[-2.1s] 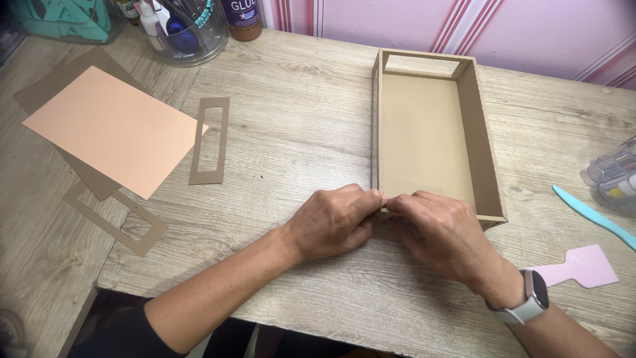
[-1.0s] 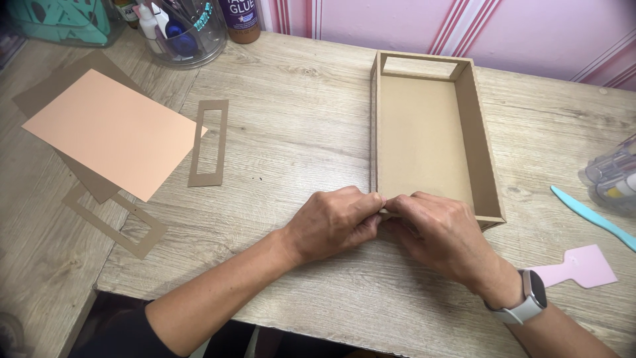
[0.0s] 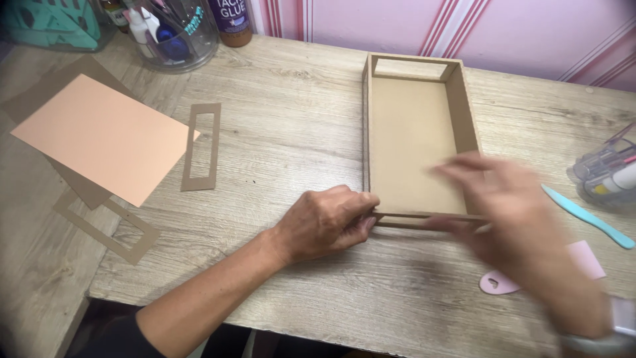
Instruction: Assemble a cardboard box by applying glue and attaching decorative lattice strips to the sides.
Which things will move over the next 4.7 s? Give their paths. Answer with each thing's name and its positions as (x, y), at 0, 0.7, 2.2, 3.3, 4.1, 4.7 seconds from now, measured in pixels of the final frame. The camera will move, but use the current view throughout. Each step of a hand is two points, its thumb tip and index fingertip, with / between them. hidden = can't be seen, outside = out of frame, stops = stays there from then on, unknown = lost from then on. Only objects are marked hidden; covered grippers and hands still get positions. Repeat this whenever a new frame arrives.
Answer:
brown cardboard box: (418, 142) (421, 131) (428, 108) (429, 108) (438, 100) (473, 110)
left hand: (373, 220)/(373, 207) (353, 194)/(370, 179) (380, 163)/(384, 149) (361, 168)/(380, 154) (354, 155)/(382, 129) (408, 158)/(419, 95)
right hand: (433, 227)/(436, 175) (470, 221)/(468, 196) (478, 187)/(475, 149) (475, 188)/(475, 148) (513, 161)/(509, 147) (576, 181)/(579, 146)

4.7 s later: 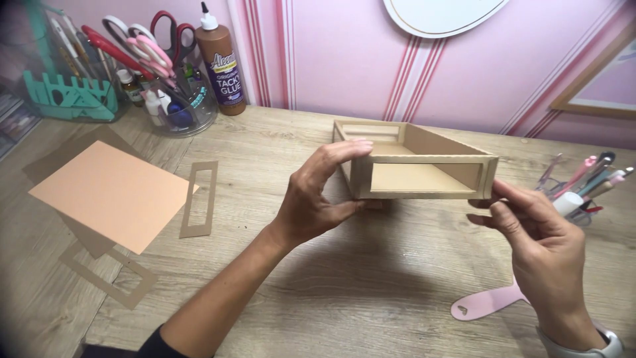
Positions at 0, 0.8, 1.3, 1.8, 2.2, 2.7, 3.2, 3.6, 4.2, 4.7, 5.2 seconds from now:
brown cardboard box: (409, 160) (408, 174) (396, 176) (395, 180) (394, 181) stops
small white glue bottle with yellow tip: (565, 205) (565, 205) (558, 262) (423, 255) (422, 256) (418, 260) (413, 265) (413, 273) (419, 272) (421, 263) (421, 260)
left hand: (367, 198)/(364, 151) (382, 222)/(362, 168) (388, 229)/(371, 186) (389, 236)/(388, 210) (380, 236)/(387, 211) (376, 233)/(387, 211) (381, 236)/(386, 210) (378, 234)/(385, 211) (381, 233)/(385, 209) (379, 234)/(386, 210) (378, 239)/(388, 214)
right hand: (495, 210)/(493, 184) (546, 202)/(571, 215) (546, 255)/(554, 235) (418, 257)/(433, 245) (415, 255)/(429, 247) (412, 257)/(423, 247) (410, 259)/(415, 252) (409, 264)/(414, 256) (414, 266)/(422, 258) (415, 261)/(423, 253) (417, 255)/(428, 245)

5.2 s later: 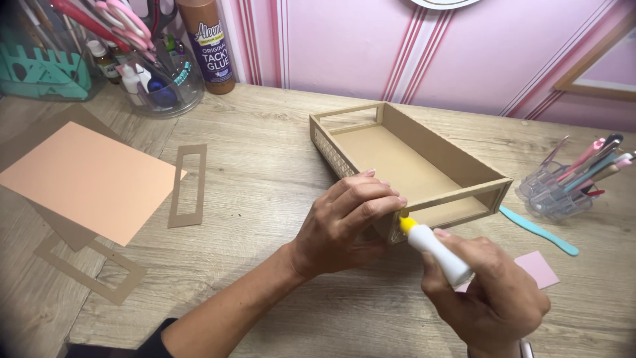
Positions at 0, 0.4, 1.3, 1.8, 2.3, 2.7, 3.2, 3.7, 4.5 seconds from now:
small white glue bottle with yellow tip: (437, 253) (441, 252) (465, 245) (489, 239) (516, 228) (533, 224) (568, 229) (547, 225) (548, 225)
right hand: (432, 247)/(445, 237) (436, 248)/(452, 237) (462, 239)/(480, 229) (484, 235)/(497, 228) (510, 229)/(521, 222) (533, 220)/(548, 212) (563, 222)/(575, 220) (542, 222)/(558, 214) (545, 221)/(557, 215)

